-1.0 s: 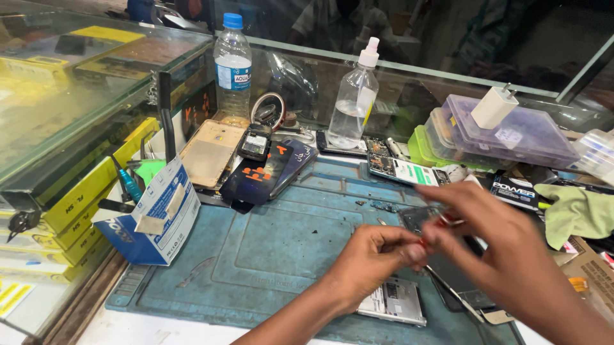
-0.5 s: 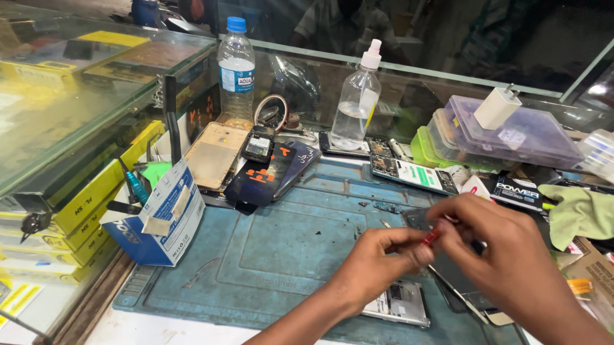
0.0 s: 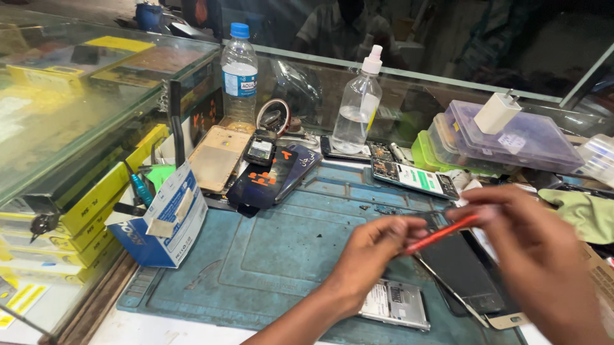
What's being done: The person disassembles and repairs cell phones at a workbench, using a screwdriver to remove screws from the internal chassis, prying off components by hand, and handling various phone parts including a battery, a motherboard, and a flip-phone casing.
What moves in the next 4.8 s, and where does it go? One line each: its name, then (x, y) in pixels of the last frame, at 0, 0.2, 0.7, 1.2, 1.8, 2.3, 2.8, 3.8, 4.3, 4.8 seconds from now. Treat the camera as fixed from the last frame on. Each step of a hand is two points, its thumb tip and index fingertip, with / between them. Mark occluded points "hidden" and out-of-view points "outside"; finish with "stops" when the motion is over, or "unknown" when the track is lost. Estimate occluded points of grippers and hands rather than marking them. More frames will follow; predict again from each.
red screwdriver: (441, 234) hidden hidden hidden hidden (389, 220) (307, 237) (285, 228) (279, 232) (281, 232)
small silver phone chassis: (393, 304) (393, 304) (395, 302) (390, 299) (284, 252) (267, 258) (290, 251) (277, 250) stops
long thin metal tool: (440, 281) (440, 281) (440, 281) (440, 281) (440, 281) (440, 281) (466, 276) (501, 271) (537, 289) (554, 301)
black phone back cover: (456, 264) (456, 264) (456, 264) (456, 264) (456, 264) (456, 264) (446, 250) (456, 262) stops
left hand: (404, 223)/(422, 228) (360, 198)/(388, 208) (382, 320)/(375, 270) (366, 293)/(370, 284) (274, 262)/(262, 234) (392, 258)/(388, 261) (299, 273)/(285, 243) (288, 251)/(263, 247) (283, 256)/(258, 240) (284, 255)/(259, 238)
right hand: (478, 217)/(466, 204) (441, 245)/(427, 236) (408, 314)/(406, 288) (418, 313)/(409, 286) (399, 338)/(394, 331) (435, 238)/(441, 211) (445, 262)/(453, 254) (489, 274)/(495, 265) (585, 298)/(590, 297) outside

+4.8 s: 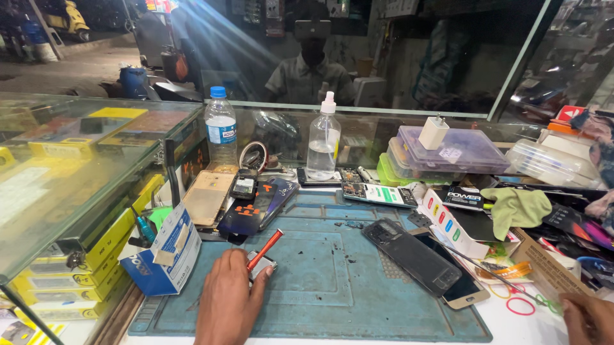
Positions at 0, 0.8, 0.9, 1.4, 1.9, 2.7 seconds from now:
red screwdriver: (264, 250) (256, 245) (252, 243) (252, 241) (252, 240) (245, 241)
small silver phone chassis: (260, 265) (257, 267) (254, 268) (254, 267) (253, 265) (244, 273)
long thin metal tool: (501, 279) (454, 277) (454, 277) (454, 277) (454, 277) hidden
black phone back cover: (413, 256) (413, 256) (413, 256) (395, 257) (393, 249) (385, 256)
left hand: (269, 270)/(246, 258) (262, 266)/(243, 260) (260, 262)/(238, 260) (261, 259)/(239, 265) (260, 258)/(239, 263) (243, 254)/(229, 269)
right hand: (561, 294)/(562, 294) (413, 283)/(396, 280) (383, 284)/(366, 274) (351, 316)/(319, 291) (367, 301)/(336, 274) (261, 227)/(274, 217)

